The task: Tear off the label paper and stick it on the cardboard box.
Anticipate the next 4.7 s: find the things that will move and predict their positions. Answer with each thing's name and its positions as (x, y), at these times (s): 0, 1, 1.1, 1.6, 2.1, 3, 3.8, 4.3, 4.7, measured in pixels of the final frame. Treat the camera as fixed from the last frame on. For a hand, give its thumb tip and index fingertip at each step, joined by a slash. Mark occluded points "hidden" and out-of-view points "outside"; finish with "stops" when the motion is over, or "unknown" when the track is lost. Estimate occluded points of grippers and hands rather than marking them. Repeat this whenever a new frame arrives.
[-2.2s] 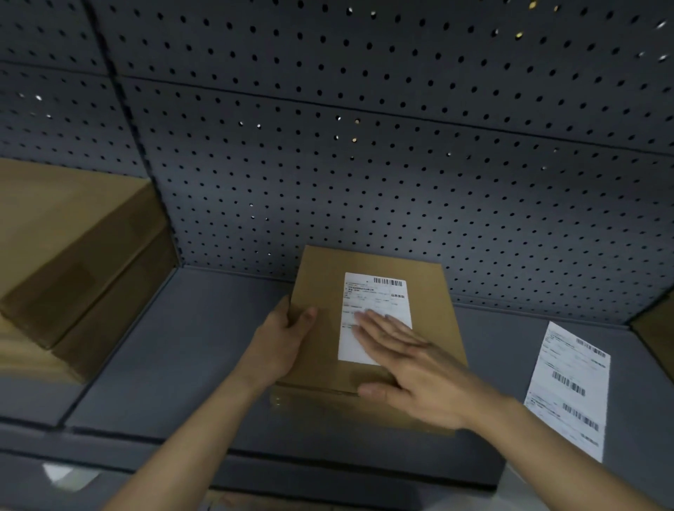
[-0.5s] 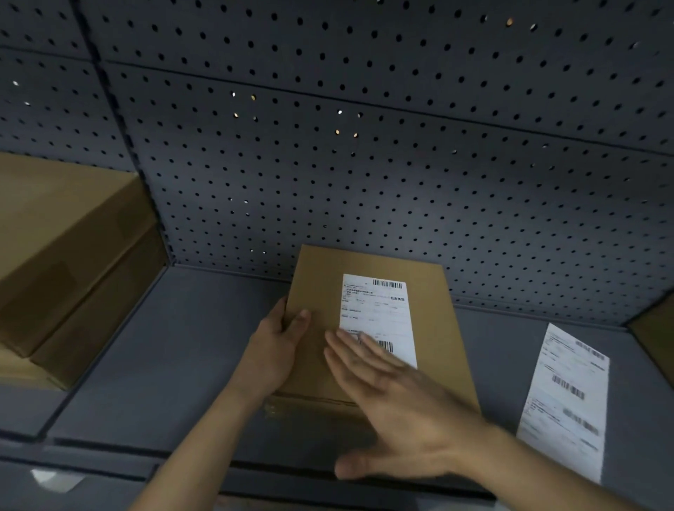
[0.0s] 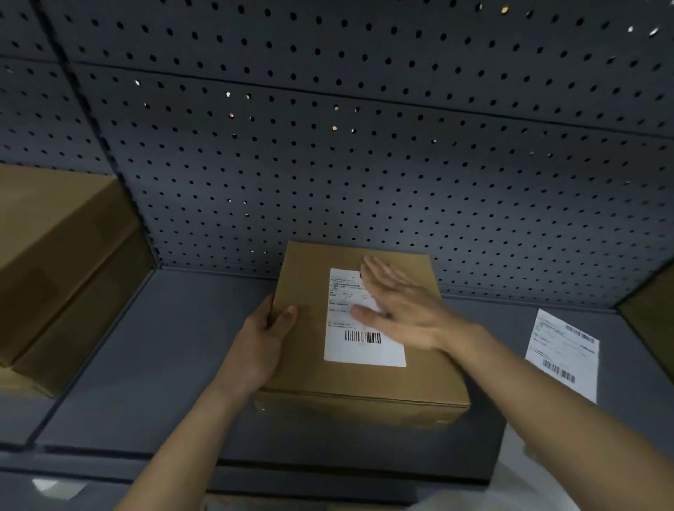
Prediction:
brown cardboard box: (360, 329) (360, 329) (360, 329) (357, 332) (363, 337) (593, 441) hidden outside outside
left hand: (294, 302)/(304, 296) (296, 301)/(305, 294) (297, 302)/(305, 296) (291, 314)/(303, 299) (287, 349)/(277, 311) (467, 431)/(460, 354) outside outside outside
right hand: (353, 313)/(362, 261) (363, 306)/(381, 259) (362, 307)/(382, 260) (421, 344)/(449, 309) (438, 360)/(437, 327) outside unknown

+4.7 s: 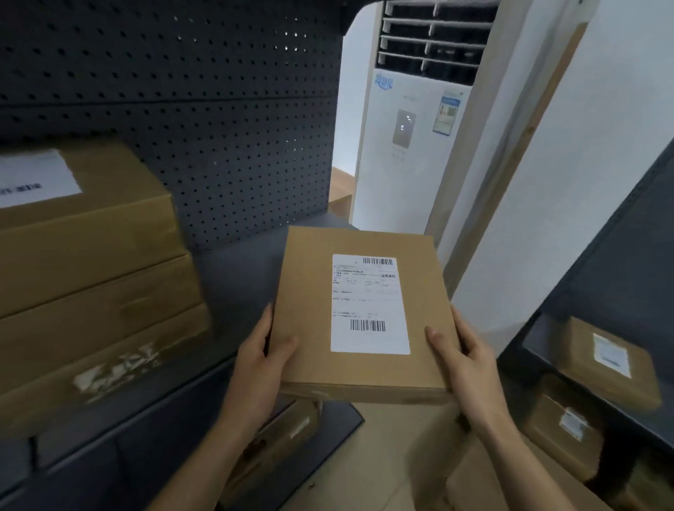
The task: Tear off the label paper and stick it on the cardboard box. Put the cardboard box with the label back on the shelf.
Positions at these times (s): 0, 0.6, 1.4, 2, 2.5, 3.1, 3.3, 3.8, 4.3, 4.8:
brown cardboard box: (363, 312) (300, 243) (294, 230) (298, 241) stops
left hand: (295, 332)/(281, 294) (255, 272)/(251, 248) (263, 254)/(253, 237) (251, 253)/(225, 244) (104, 416)/(90, 407) unknown
right hand: (430, 326)/(444, 294) (344, 233)/(342, 214) (327, 221)/(321, 210) (308, 222)/(299, 211) (179, 357)/(147, 355) unknown

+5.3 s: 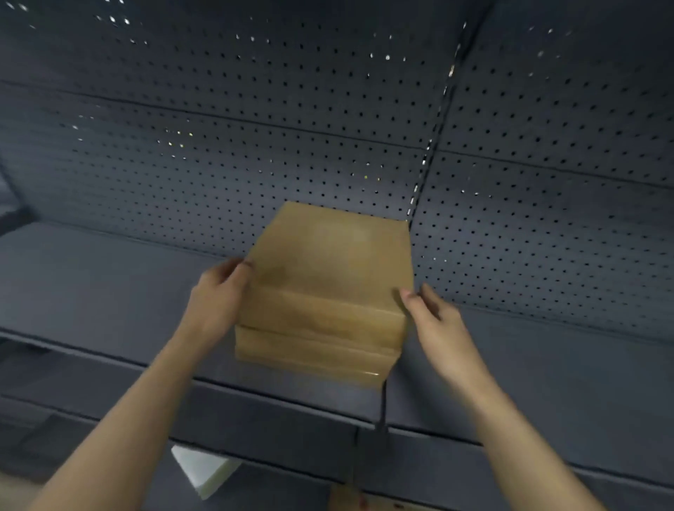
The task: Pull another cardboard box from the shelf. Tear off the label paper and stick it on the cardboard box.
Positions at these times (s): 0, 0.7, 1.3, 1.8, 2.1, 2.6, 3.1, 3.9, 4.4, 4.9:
brown cardboard box: (326, 272) (421, 286) (625, 374) (592, 362) (594, 360) (615, 370) stops
left hand: (249, 258)/(253, 256) (360, 287)/(361, 286) (580, 373)/(570, 354) (554, 363)/(539, 353) (558, 365)/(528, 341) (618, 382)/(599, 349) outside outside outside outside
right hand: (403, 287)/(417, 277) (504, 317)/(497, 306) outside (671, 385)/(661, 378) (673, 386)/(658, 381) outside outside outside outside outside

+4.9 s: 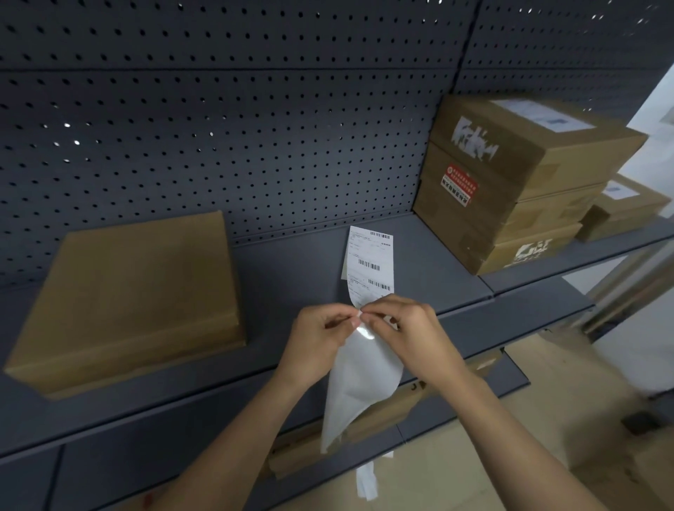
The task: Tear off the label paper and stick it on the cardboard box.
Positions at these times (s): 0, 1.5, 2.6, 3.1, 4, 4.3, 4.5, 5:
label backing strip: (364, 342) (353, 315) (353, 303) stops
white shipping label: (370, 292) (416, 231) (323, 224) (94, 266) (114, 237) (130, 239) (132, 241) (137, 255)
left hand: (355, 318)/(365, 319) (318, 335)/(321, 344) (265, 318)/(279, 317) (27, 255)/(85, 268) (59, 248)/(86, 245) (82, 253)/(100, 246) (89, 255)/(102, 248) (100, 277)/(100, 255)
right hand: (366, 317)/(358, 312) (453, 188)/(451, 199) (348, 190)/(336, 197) (89, 247)/(69, 256) (124, 230)/(131, 240) (144, 231)/(148, 238) (150, 234)/(154, 240) (152, 266)/(165, 258)

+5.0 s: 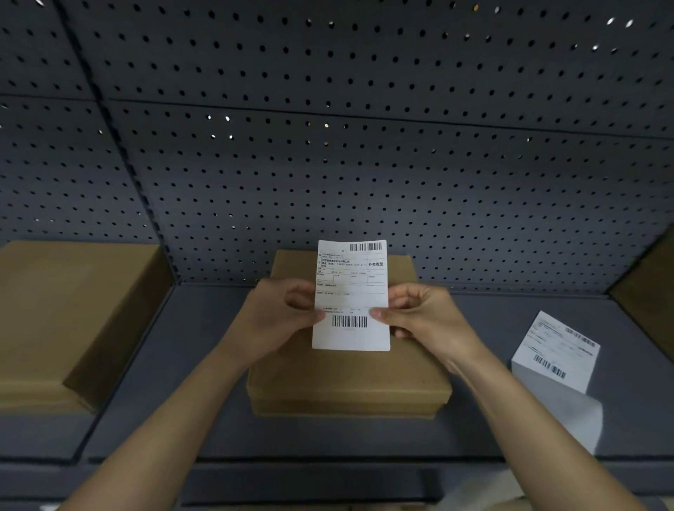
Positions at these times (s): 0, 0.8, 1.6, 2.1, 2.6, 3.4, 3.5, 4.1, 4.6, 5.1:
white shipping label: (352, 295) (350, 297) (352, 295) (350, 307) (351, 309) (340, 303) stops
left hand: (325, 313)/(328, 290) (330, 341)/(323, 262) (328, 330)/(315, 268) (327, 290)/(304, 253) (320, 265)/(302, 248) (293, 305)/(290, 289) (293, 304)/(289, 288) (286, 302)/(285, 287) (281, 299)/(285, 285) (282, 298)/(283, 286)
right hand: (372, 314)/(377, 304) (372, 326)/(377, 309) (372, 324)/(382, 293) (372, 295)/(388, 275) (372, 267)/(387, 265) (335, 357)/(334, 297) (332, 331)/(337, 279) (307, 431)/(302, 328) (301, 301)/(313, 258) (304, 403)/(303, 313)

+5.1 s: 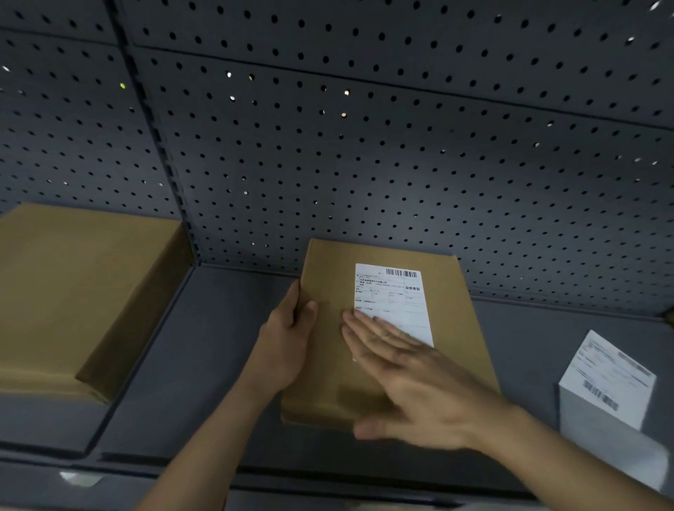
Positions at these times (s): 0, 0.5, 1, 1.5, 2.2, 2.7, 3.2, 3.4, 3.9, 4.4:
brown cardboard box: (388, 333) (388, 333) (388, 333) (385, 338) (383, 340) (417, 386) outside outside outside outside
white shipping label: (393, 311) (393, 311) (393, 311) (402, 319) (406, 326) (459, 409) outside outside hidden hidden
left hand: (318, 297)/(316, 280) (312, 297)/(316, 278) (316, 295)/(310, 276) (315, 297)/(329, 293) (311, 353)/(318, 320) (309, 401)/(321, 351) outside/(623, 494) outside outside outside
right hand: (345, 428)/(344, 318) (365, 365)/(373, 282) (387, 331)/(399, 268) (461, 335)/(459, 309) (468, 343)/(449, 327) (542, 414)/(519, 380) outside outside unknown

